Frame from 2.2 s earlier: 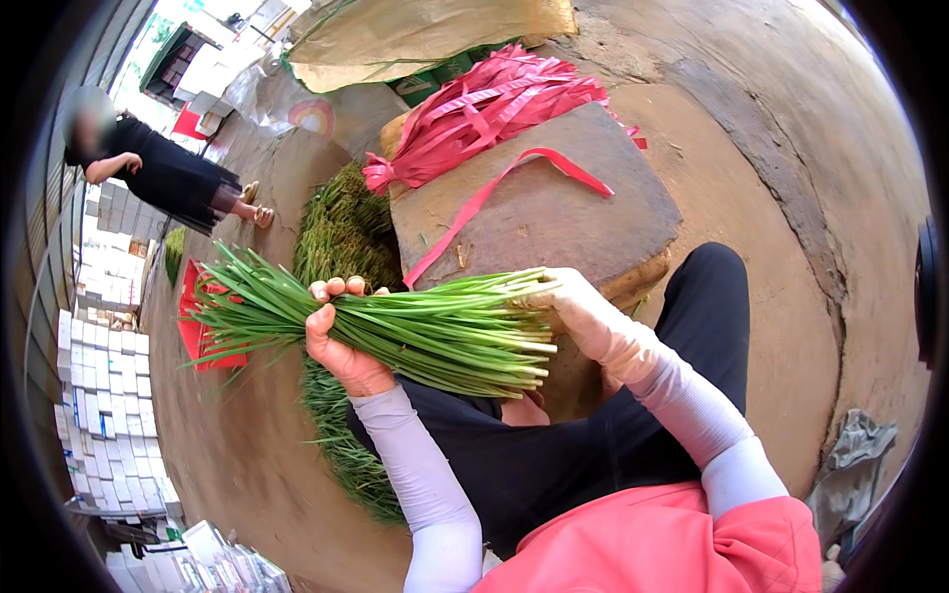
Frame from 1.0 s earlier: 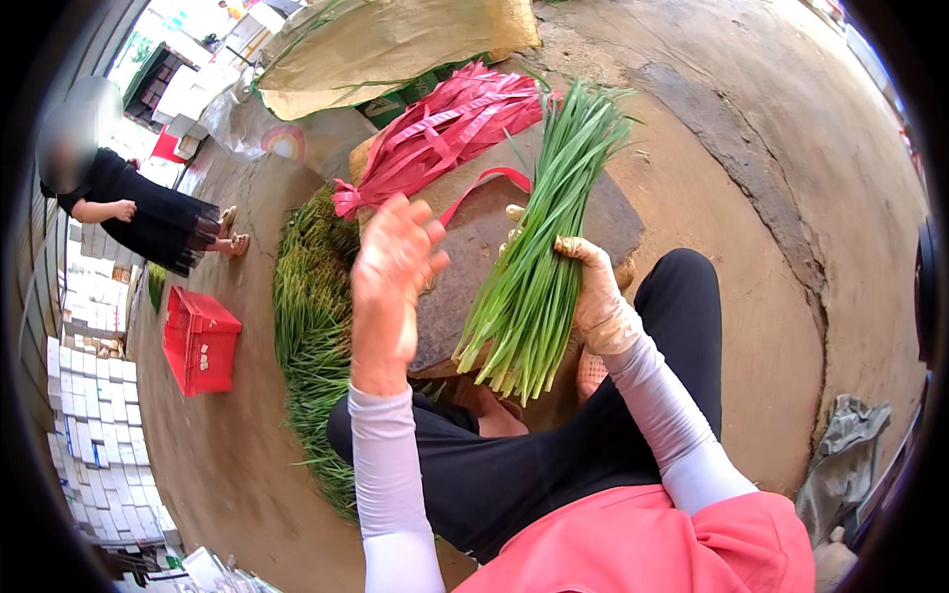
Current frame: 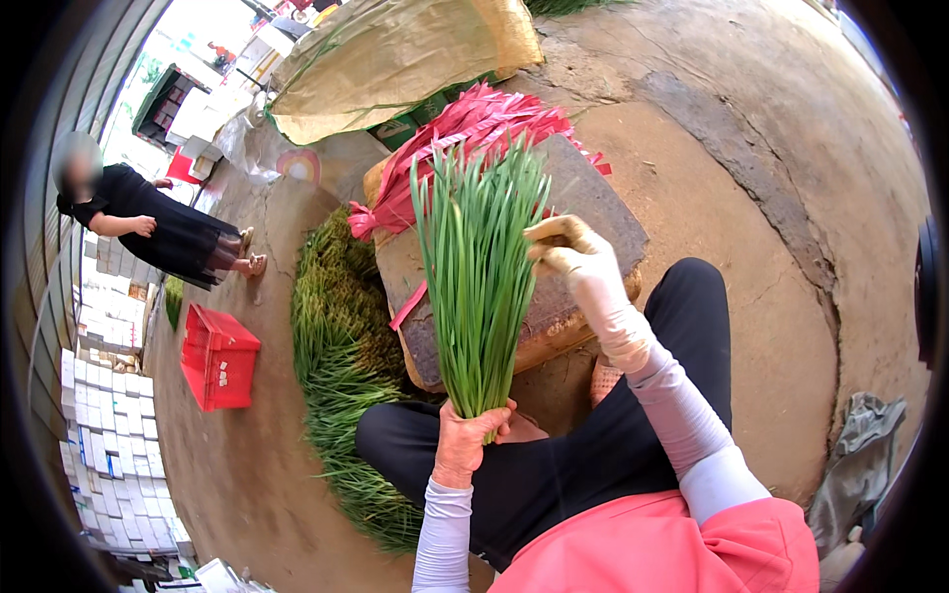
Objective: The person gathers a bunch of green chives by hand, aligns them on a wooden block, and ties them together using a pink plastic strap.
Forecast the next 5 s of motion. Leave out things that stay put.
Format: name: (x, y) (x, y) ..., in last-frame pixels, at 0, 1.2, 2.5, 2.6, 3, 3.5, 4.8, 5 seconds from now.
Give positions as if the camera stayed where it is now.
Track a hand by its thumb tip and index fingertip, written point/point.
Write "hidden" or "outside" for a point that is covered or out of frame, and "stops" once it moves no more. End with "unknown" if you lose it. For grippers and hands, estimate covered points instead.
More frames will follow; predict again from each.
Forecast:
bunch of green chives: (477, 289) (459, 303) (474, 268) (477, 292) (425, 247) (539, 257) (505, 280) (512, 276)
left hand: (506, 411)/(503, 396) (367, 379)/(356, 356) (392, 361)/(396, 327) (391, 365)/(391, 332) (376, 345)/(334, 316) (534, 373)/(478, 336) (547, 390)/(543, 375) (551, 388)/(547, 372)
right hand: (546, 245)/(533, 234) (706, 216)/(695, 202) (455, 305)/(463, 302) (502, 280)/(512, 280) (610, 286)/(599, 254) (513, 343)/(501, 341) (569, 273)/(567, 266) (667, 204)/(668, 199)

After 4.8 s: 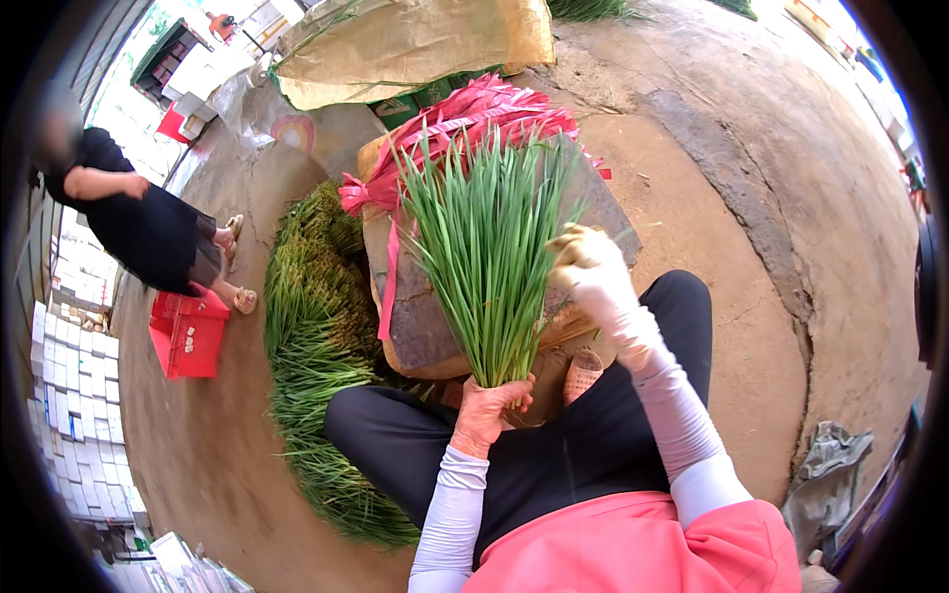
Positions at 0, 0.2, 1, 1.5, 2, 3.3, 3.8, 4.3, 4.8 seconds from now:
bunch of green chives: (494, 270) (501, 266) (508, 261) (530, 254) (498, 251) (482, 259) (486, 263) (471, 272) (466, 277)
left hand: (526, 385)/(522, 369) (530, 382)/(527, 366) (541, 376)/(536, 362) (549, 375)/(541, 360) (530, 381)/(526, 361) (518, 381)/(514, 362) (514, 388)/(516, 368) (498, 385)/(506, 378) (494, 383)/(502, 370)
right hand: (562, 269)/(560, 262) (665, 214)/(667, 210) (625, 246)/(616, 239) (631, 253)/(630, 251) (661, 241)/(672, 232) (658, 221)/(657, 212) (608, 235)/(601, 228) (576, 308)/(567, 303) (530, 377)/(525, 355)

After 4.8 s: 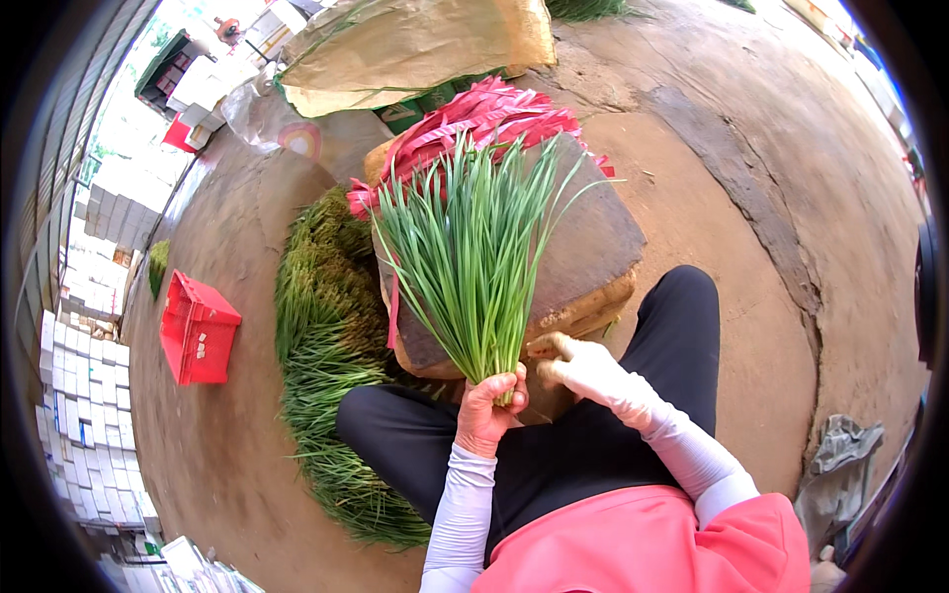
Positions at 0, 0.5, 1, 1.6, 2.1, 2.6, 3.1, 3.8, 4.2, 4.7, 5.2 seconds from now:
bunch of green chives: (477, 274) (435, 234) (585, 237) (561, 78) (500, 135) (407, 143) (305, 257) (334, 291) (328, 303) (333, 315) (328, 311)
left hand: (506, 378)/(514, 366) (491, 353)/(487, 329) (538, 352)/(518, 297) (544, 314)/(478, 223) (533, 265)/(487, 216) (517, 236)/(470, 196) (385, 243)/(330, 232) (292, 284)/(292, 285) (278, 307)/(283, 303) (284, 307)/(281, 291) (290, 305)/(280, 286)
right hand: (541, 371)/(536, 351) (595, 328)/(597, 302) (570, 286)/(533, 280) (510, 197)/(504, 162) (498, 223)/(491, 196) (443, 162)/(431, 130) (289, 368)/(263, 272) (317, 560)/(290, 537) (346, 532)/(330, 513) (469, 227)/(471, 229) (435, 304)/(436, 289)

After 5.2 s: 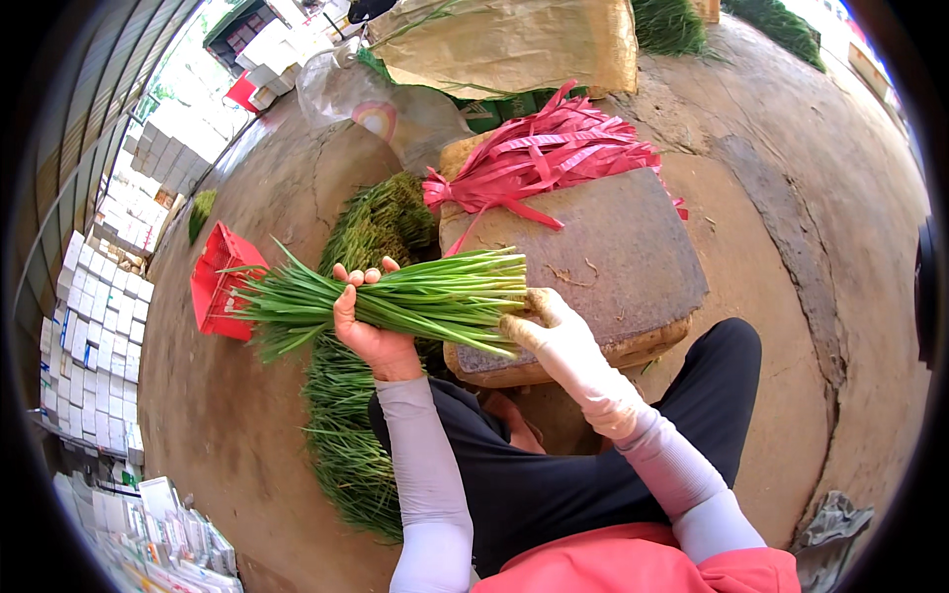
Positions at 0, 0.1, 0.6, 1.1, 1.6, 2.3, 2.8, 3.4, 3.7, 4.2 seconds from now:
left hand: (350, 288)/(342, 266) (358, 287)/(344, 266) (356, 293)/(334, 276) (378, 297)/(355, 270) (373, 305)/(348, 279) (375, 315)/(348, 292) (378, 311)/(352, 285) (381, 305)/(355, 278) (385, 301)/(356, 274) (412, 297)/(386, 265)
right hand: (506, 316)/(505, 301) (502, 312)/(496, 301) (628, 302)/(618, 298) (558, 319)/(561, 302) (564, 324)/(561, 312) (578, 306)/(573, 290) (550, 314)/(553, 303) (594, 286)/(590, 284) (524, 330)/(533, 325) (577, 342)/(579, 347)

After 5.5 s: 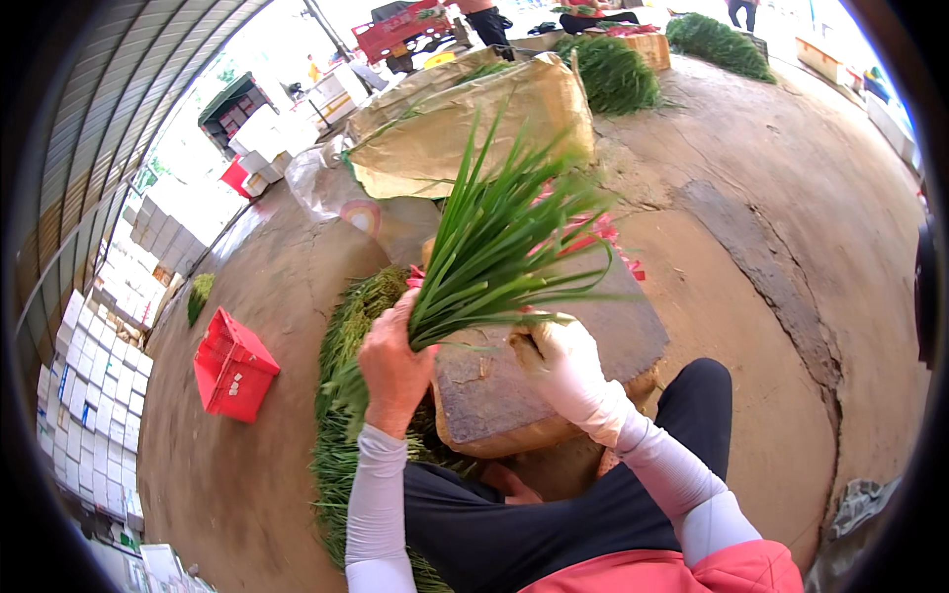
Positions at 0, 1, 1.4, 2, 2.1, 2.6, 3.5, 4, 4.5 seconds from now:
bunch of green chives: (460, 289) (458, 351) (461, 362) (456, 364) (456, 364) (443, 358) (447, 357) (311, 381) (344, 384)
left hand: (423, 334)/(412, 292) (417, 379)/(402, 349) (420, 388)/(403, 358) (406, 392)/(400, 360) (408, 391)/(401, 361) (396, 400)/(396, 359) (407, 401)/(404, 362) (342, 382)/(320, 362) (358, 378)/(353, 358)
right hand: (518, 342)/(521, 337) (603, 289)/(597, 297) (563, 298)/(563, 287) (568, 299)/(558, 288) (564, 308)/(555, 301) (599, 303)/(596, 298) (552, 316)/(553, 314) (567, 282)/(564, 278) (505, 305)/(503, 296)

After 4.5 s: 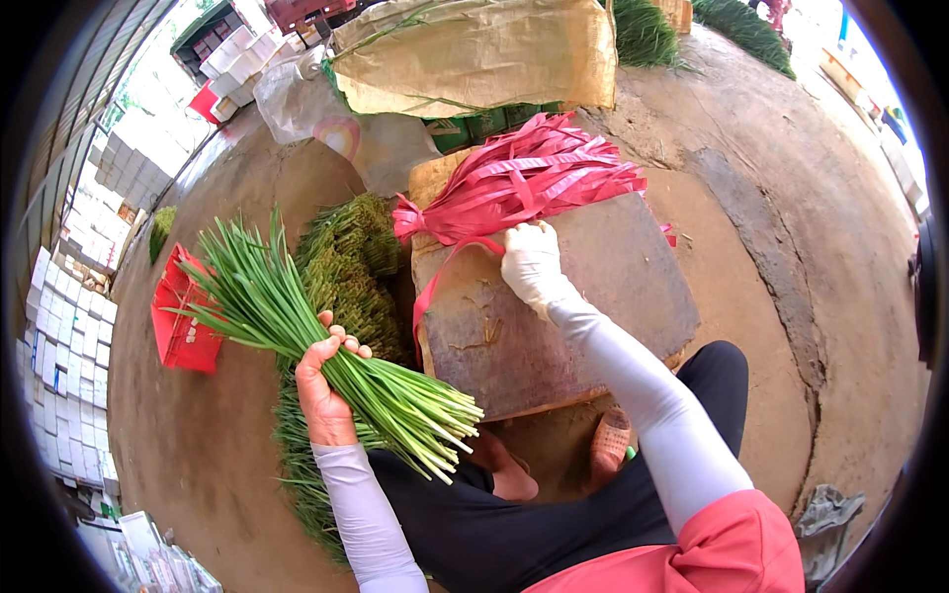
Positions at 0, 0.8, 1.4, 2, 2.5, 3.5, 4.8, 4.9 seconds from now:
bunch of green chives: (319, 348) (420, 308) (359, 345) (406, 320) (536, 263) (531, 272) stops
single pink plastic strap: (460, 245) (571, 282) stops
left hand: (337, 340)/(330, 312) (422, 292)/(425, 253) (362, 328)/(363, 289) (420, 314)/(426, 275) (550, 247)/(553, 235) (554, 339)/(518, 312) (526, 470)/(508, 455) (527, 476)/(509, 461)
right hand: (517, 251)/(515, 240) (597, 327)/(591, 305) (504, 462)/(496, 451) (548, 458)/(548, 451) (595, 291)/(573, 286) (624, 287)/(628, 264) (722, 426)/(723, 425) (725, 422)/(727, 422)

